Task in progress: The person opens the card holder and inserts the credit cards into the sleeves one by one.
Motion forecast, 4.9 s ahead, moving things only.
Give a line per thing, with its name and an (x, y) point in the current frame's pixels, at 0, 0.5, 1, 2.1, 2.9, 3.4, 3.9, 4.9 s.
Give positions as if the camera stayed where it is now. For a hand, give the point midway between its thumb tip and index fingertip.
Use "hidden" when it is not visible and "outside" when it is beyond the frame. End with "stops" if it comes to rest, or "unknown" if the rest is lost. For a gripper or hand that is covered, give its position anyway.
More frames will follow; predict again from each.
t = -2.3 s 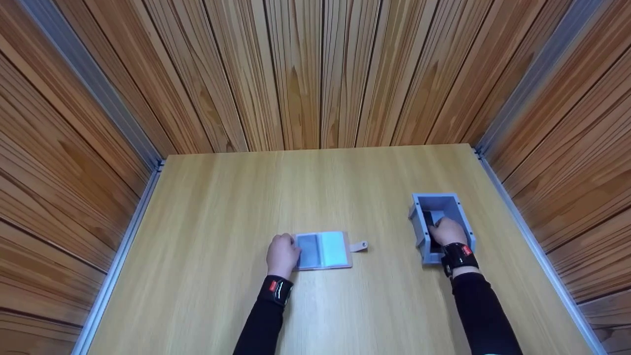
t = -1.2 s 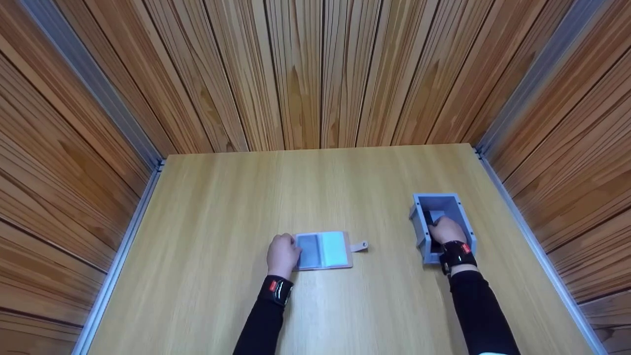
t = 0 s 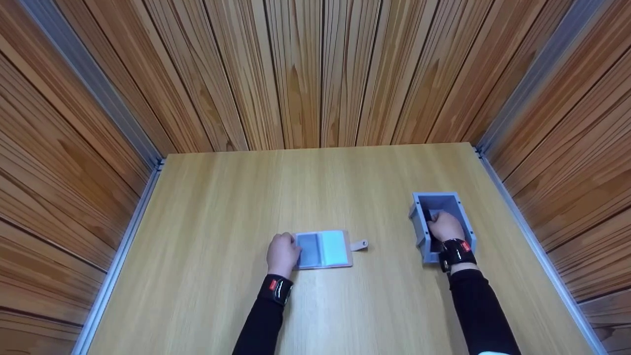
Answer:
black credit card: (429, 221) (435, 222) (445, 210) (416, 201) (388, 217) (372, 226) (357, 233) (334, 247)
right hand: (439, 224) (447, 216) (457, 204) (430, 195) (398, 209) (382, 219) (368, 227) (342, 240)

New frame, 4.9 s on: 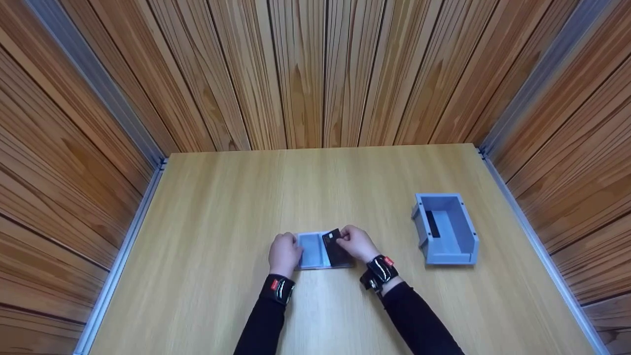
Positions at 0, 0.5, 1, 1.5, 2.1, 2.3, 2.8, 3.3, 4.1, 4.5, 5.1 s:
black credit card: (336, 248) (334, 248) (330, 248) (329, 248) (332, 254) (330, 252) (324, 249) (321, 249) (316, 249) stops
right hand: (344, 240) (341, 241) (338, 242) (338, 242) (339, 246) (338, 245) (334, 243) (331, 243) (329, 242) stops

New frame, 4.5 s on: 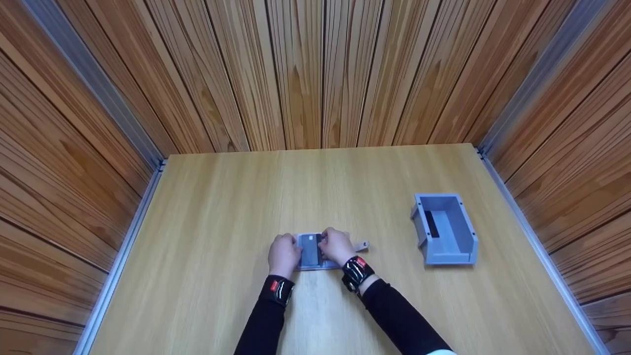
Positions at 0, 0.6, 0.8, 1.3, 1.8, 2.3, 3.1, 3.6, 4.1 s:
right hand: (326, 241) (325, 241) (324, 241) (326, 242) (331, 239) (357, 223) (392, 208) (419, 202) (439, 206)

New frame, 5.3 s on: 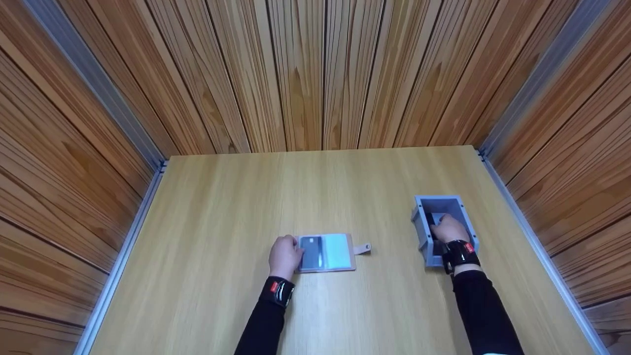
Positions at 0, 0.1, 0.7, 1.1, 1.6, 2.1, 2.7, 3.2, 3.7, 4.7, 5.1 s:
black credit card: (430, 222) (430, 222) (430, 222) (430, 222) (430, 221) (430, 221) (431, 222) (440, 213) (443, 203) (403, 200) (387, 207)
right hand: (441, 225) (441, 226) (440, 229) (441, 229) (440, 228) (439, 227) (444, 225) (455, 216) (459, 206) (419, 204) (403, 210)

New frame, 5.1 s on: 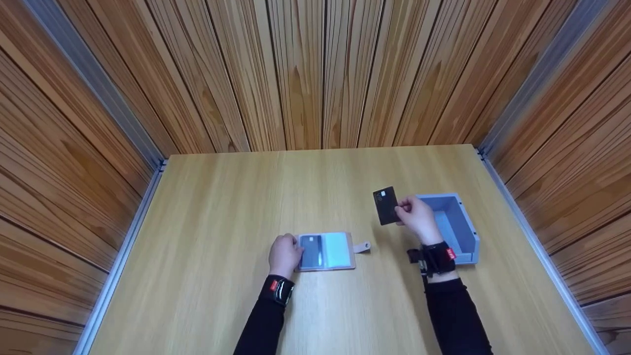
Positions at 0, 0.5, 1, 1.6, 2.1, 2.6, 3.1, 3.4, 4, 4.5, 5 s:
black credit card: (386, 206) (373, 213) (360, 222) (345, 229) (334, 234) (329, 237) (326, 237) (323, 240) (317, 246) stops
left hand: (304, 247) (304, 247) (305, 247) (311, 236) (321, 235) (324, 236) (322, 237) (319, 237) (315, 243) stops
right hand: (402, 209) (388, 216) (377, 224) (361, 230) (349, 237) (343, 241) (340, 243) (344, 244) (352, 246) stops

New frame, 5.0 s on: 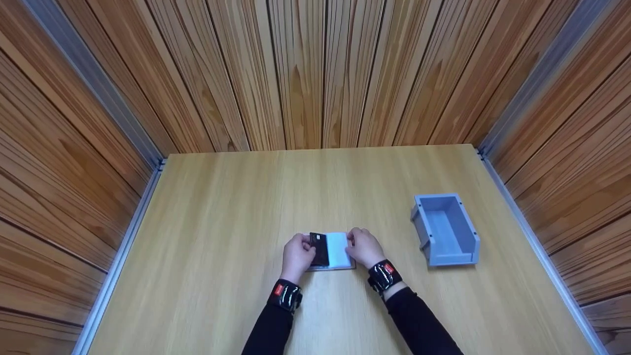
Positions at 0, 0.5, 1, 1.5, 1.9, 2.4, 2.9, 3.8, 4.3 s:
black credit card: (318, 249) (325, 250) (328, 250) (332, 249) stops
left hand: (316, 246) (322, 247) (325, 248) (329, 248) (331, 250) (329, 250) (318, 246) (302, 246) (300, 249)

